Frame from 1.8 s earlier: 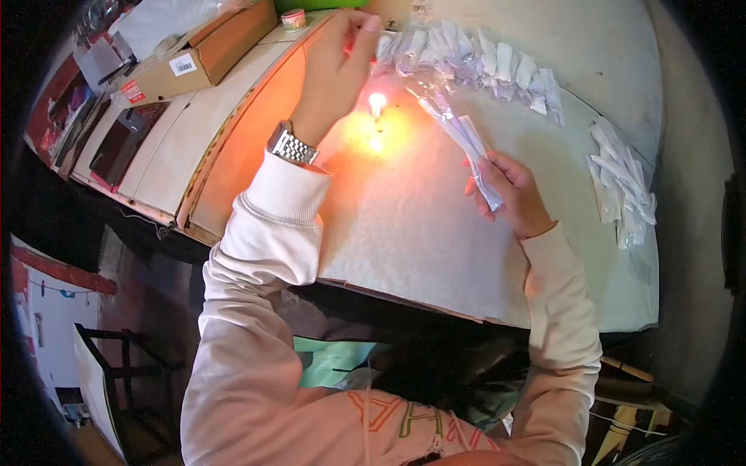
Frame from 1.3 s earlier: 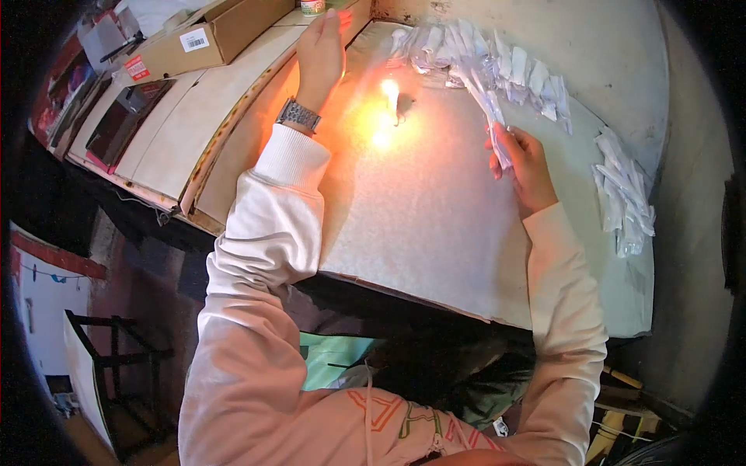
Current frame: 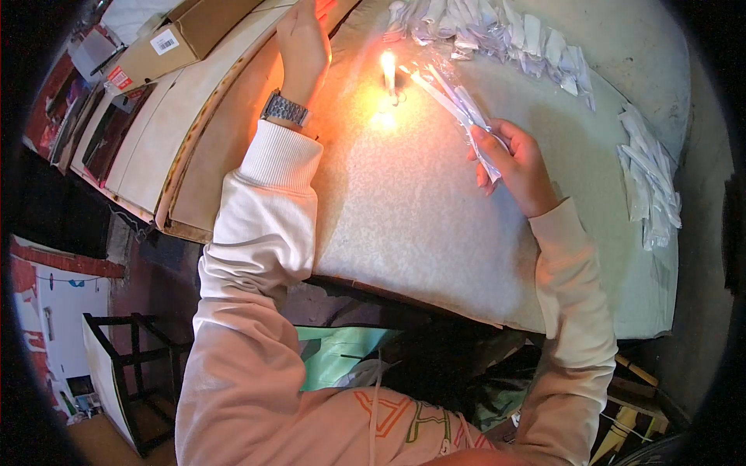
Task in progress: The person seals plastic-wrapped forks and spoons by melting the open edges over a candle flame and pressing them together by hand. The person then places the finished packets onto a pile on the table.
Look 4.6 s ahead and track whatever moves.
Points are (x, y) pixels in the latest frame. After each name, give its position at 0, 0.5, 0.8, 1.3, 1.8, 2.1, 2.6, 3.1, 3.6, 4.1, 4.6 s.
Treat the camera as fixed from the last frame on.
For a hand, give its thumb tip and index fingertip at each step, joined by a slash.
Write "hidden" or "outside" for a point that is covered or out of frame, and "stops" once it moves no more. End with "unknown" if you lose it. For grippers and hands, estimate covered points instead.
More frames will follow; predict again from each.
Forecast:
plastic-wrapped white cutlery packet: (460, 112) (464, 111) (457, 114) (456, 114) (456, 116) (455, 114) (453, 114) (451, 112) (448, 113) (443, 118) (439, 124)
right hand: (478, 132)/(472, 138) (479, 130)/(470, 137) (473, 133)/(467, 140) (471, 133)/(464, 141) (472, 132)/(464, 141) (470, 131)/(462, 141) (468, 131)/(459, 140) (468, 130)/(459, 140) (465, 131)/(456, 141) (461, 134)/(453, 146) (459, 141)/(452, 154)

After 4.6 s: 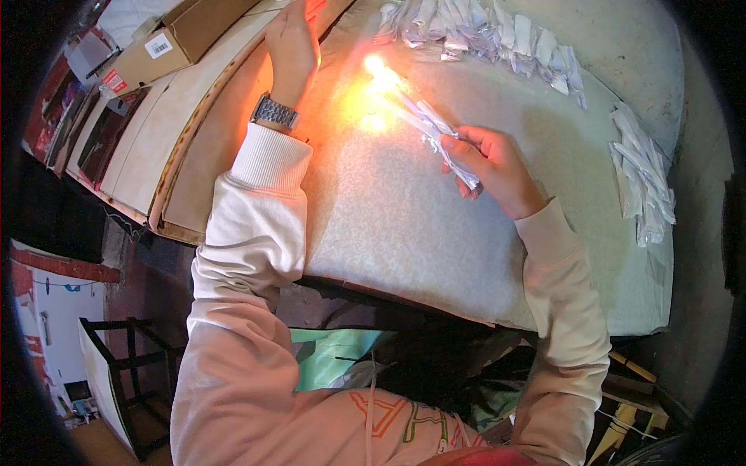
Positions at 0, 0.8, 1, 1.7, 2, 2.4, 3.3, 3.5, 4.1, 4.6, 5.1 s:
plastic-wrapped white cutlery packet: (428, 125) (425, 129) (425, 128) (425, 127) (424, 127) (424, 127) (425, 124) (421, 127) (429, 121) (434, 115) (438, 113)

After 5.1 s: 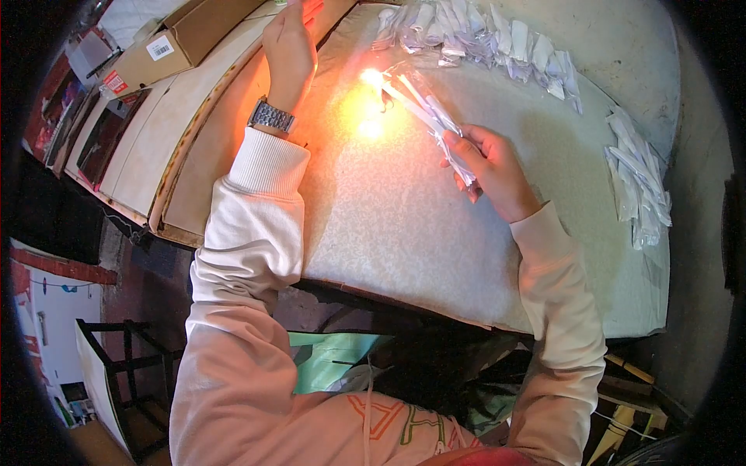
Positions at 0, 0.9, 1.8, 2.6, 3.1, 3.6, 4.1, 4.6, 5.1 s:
plastic-wrapped white cutlery packet: (435, 119) (457, 101) (465, 156) (465, 173) (465, 174) (460, 174) (454, 157) (456, 109) (462, 109)
left hand: (288, 5)/(314, 1) outside (492, 107)/(501, 86) (506, 131)/(520, 120) (505, 131)/(522, 119) (498, 121)/(510, 108) (468, 74)/(482, 69) (415, 13)/outside (421, 16)/outside
right hand: (449, 136)/(440, 145) (468, 127)/(459, 133) (440, 186)/(433, 167) (442, 215)/(433, 194) (440, 215)/(436, 201) (440, 217)/(437, 203) (444, 204)/(436, 186) (483, 145)/(470, 127) (493, 141)/(478, 124)

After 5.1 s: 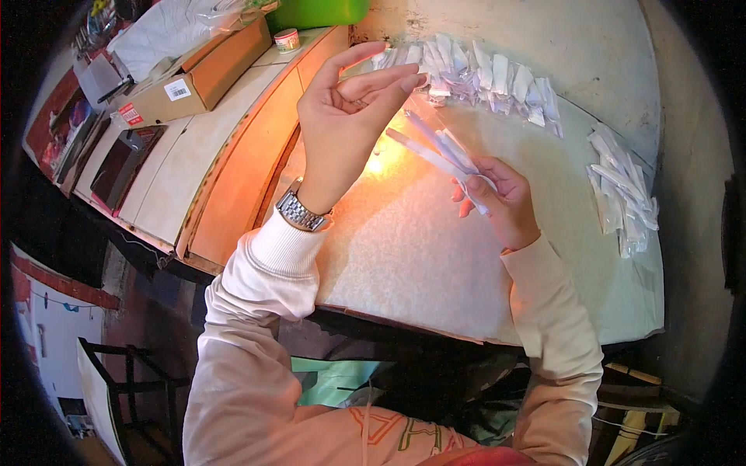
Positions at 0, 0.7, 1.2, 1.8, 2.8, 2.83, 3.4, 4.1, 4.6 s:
plastic-wrapped white cutlery packet: (441, 154) (439, 155) (440, 151) (437, 149) (413, 167) (410, 169) (410, 169) (412, 162) (415, 159)
left hand: (402, 80)/(378, 45) (405, 84)/(384, 51) (396, 75)/(391, 64) (315, 38)/(326, 30) (276, 44)/(294, 37) stops
right hand: (470, 178)/(459, 163) (469, 177)/(461, 159) (470, 175)/(463, 160) (472, 171)/(464, 160) (451, 171)/(440, 166) (450, 172)/(439, 166) (445, 170)/(435, 166) (448, 164)/(439, 163) (450, 162)/(442, 159)

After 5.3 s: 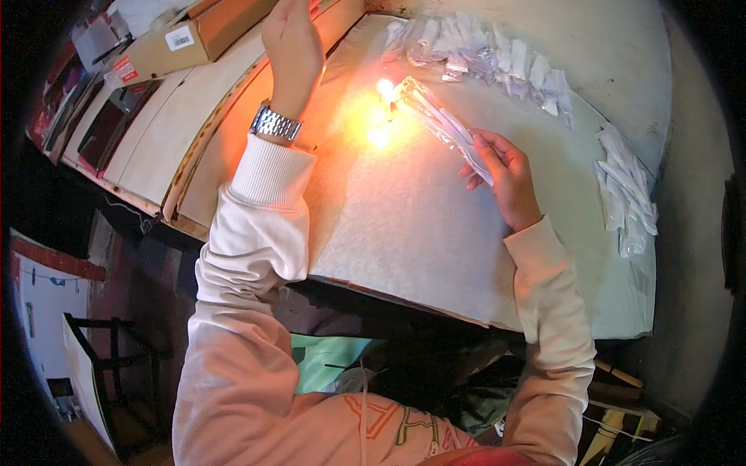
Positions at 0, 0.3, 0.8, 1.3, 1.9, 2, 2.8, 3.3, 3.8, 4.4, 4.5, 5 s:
plastic-wrapped white cutlery packet: (446, 126) (507, 97) (509, 133) (587, 103) (568, 90) (567, 91) (571, 110) stops
plastic-wrapped white cutlery packet: hidden hidden hidden hidden hidden hidden (625, 156) (512, 187) (511, 192) (496, 213) (494, 216) (507, 209)
plastic-wrapped white cutlery packet: hidden hidden hidden hidden hidden hidden hidden (549, 207) (538, 190) (513, 184) (513, 189) (553, 165)
left hand: outside outside (469, 94)/(466, 80) (488, 114)/(478, 55) (495, 167)/(517, 129) (496, 175)/(519, 142) (512, 194)/(525, 170) (508, 181)/(503, 163) (496, 187)/(503, 157) (508, 207)/(492, 210) (508, 210)/(488, 216) (506, 215)/(489, 221)
right hand: (480, 138)/(467, 135) (541, 127)/(527, 115) (542, 152)/(527, 129) (592, 128)/(585, 120) (567, 109)/(576, 104) (565, 109)/(573, 104) (629, 169)/(632, 160) (531, 182)/(523, 169) (547, 209)/(543, 176) (528, 193)/(529, 177) (527, 197)/(529, 182) (556, 175)/(557, 158)

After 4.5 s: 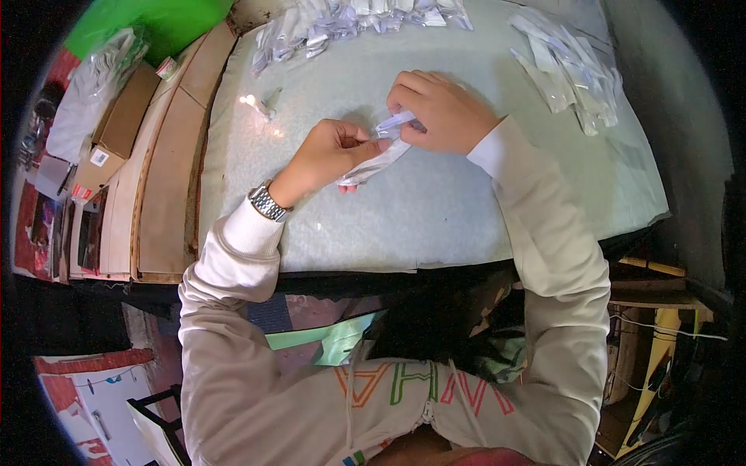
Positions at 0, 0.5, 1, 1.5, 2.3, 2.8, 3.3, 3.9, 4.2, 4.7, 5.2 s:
plastic-wrapped white cutlery packet: (378, 158) (388, 145) (386, 142) (370, 164) (376, 172) (362, 177) (360, 177) (343, 164) (368, 172) (379, 172) (402, 166)
plastic-wrapped white cutlery packet: (397, 121) (429, 74) (490, 82) stops
left hand: (386, 146)/(374, 161) (387, 151)/(376, 165) (377, 150)/(375, 143) (374, 146)/(367, 153) (367, 141)/(363, 151) (366, 131)/(355, 146) (367, 129)/(361, 135) (361, 139)/(354, 142) (369, 174)/(359, 160) (366, 197)/(369, 175) (391, 178)/(407, 147)
right hand: (409, 121)/(400, 107) (427, 83)/(418, 65) (410, 123)/(395, 104) (397, 136)/(398, 128) (396, 139)/(397, 135) (384, 143)/(384, 137) (383, 149)/(384, 143) (421, 154)/(421, 148) (437, 119)/(434, 119) (497, 101)/(484, 99) (457, 132)/(446, 136)

